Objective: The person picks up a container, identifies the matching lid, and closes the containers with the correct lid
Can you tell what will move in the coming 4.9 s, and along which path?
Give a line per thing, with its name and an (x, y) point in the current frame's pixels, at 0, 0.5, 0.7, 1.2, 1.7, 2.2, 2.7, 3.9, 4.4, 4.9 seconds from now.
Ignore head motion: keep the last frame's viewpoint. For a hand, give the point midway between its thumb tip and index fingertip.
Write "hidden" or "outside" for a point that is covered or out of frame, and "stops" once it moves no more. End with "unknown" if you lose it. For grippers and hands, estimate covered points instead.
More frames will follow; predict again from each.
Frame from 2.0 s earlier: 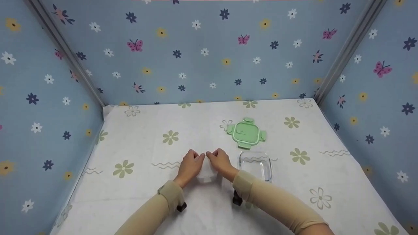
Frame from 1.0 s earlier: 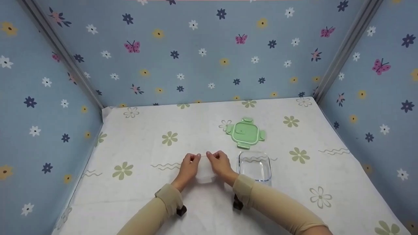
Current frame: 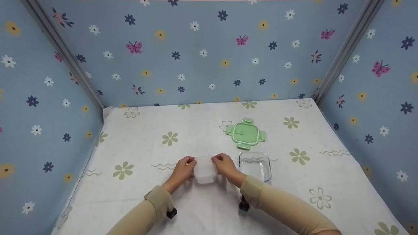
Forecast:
small translucent plastic container: (205, 170) (205, 170) (205, 170) (206, 170) (206, 170) (206, 169) (203, 164) (191, 144) stops
left hand: (192, 157) (191, 160) (192, 161) (192, 160) (192, 162) (192, 161) (190, 153) (178, 133) stops
right hand: (208, 155) (210, 158) (209, 158) (209, 159) (210, 161) (210, 161) (208, 153) (197, 135) (194, 135) (193, 137)

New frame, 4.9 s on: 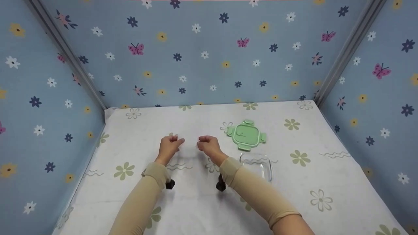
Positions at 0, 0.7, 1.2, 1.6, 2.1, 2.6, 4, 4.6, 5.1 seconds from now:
left hand: (177, 136) (178, 138) (175, 133) (174, 127) (177, 125) (187, 129) (215, 143) (223, 149) (228, 155)
right hand: (194, 138) (194, 140) (199, 135) (204, 131) (214, 131) (224, 132) (247, 139) (255, 144) (260, 150)

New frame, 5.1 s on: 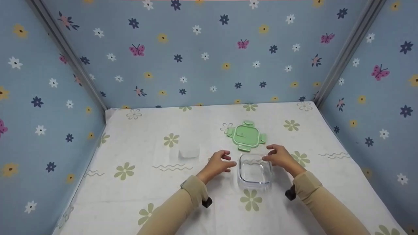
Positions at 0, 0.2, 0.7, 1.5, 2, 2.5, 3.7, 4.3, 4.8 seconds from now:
square clear glass container: (255, 170) (255, 170) (255, 170) (254, 170) (254, 170) (245, 169) (230, 173) stops
left hand: (228, 155) (230, 157) (235, 160) (236, 162) (235, 162) (227, 161) (211, 167) stops
right hand: (259, 150) (260, 153) (261, 157) (262, 159) (260, 157) (252, 156) (236, 159) stops

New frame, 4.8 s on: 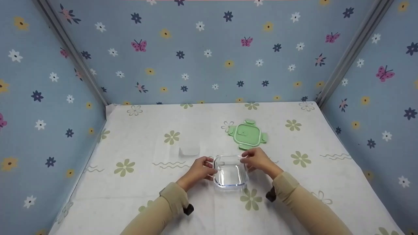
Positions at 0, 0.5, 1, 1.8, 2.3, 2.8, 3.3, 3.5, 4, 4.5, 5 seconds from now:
right hand: (237, 156) (248, 141) (257, 136) (259, 135) (261, 135) (258, 138) (259, 137) (258, 136) (256, 138) stops

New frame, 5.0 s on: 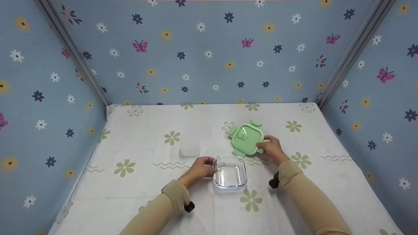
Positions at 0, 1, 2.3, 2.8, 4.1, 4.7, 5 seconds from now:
green lid with locking flaps: (248, 139) (249, 133) (244, 133) (238, 138) (231, 145) stops
left hand: (212, 164) (212, 164) (211, 146) (213, 136) (213, 144) (212, 148) (210, 148)
right hand: (253, 139) (255, 133) (252, 133) (247, 136) (241, 143) (241, 144) (242, 138)

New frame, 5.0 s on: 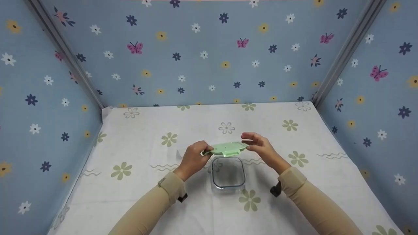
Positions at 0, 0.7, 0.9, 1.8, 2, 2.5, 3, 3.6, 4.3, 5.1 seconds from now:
green lid with locking flaps: (228, 148) (229, 148) (229, 149) (230, 146) (231, 146) (231, 149) (231, 152) (229, 157) (229, 166) (229, 170)
left hand: (208, 148) (207, 149) (207, 149) (209, 143) (209, 145) (209, 143) (210, 147) (209, 153) (210, 158) (211, 161)
right hand: (239, 138) (235, 142) (236, 142) (238, 138) (239, 138) (239, 140) (238, 144) (237, 148) (237, 157) (237, 161)

